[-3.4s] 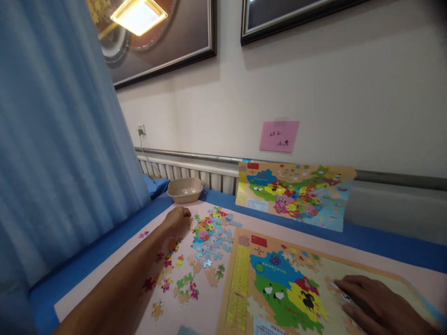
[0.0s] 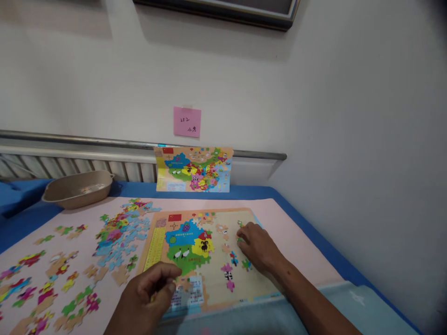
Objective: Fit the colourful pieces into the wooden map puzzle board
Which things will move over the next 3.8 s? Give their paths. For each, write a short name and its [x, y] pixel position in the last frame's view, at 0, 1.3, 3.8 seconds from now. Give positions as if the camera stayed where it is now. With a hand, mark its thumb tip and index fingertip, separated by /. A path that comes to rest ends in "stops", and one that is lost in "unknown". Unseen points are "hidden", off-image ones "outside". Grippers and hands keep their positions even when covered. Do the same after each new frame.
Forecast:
tan puzzle piece: [154, 297] [172, 279] [175, 282]
green puzzle piece: [241, 240] [190, 288] [185, 289]
right hand: [242, 240]/[239, 240] [187, 276]/[195, 274] [181, 279]/[190, 280]

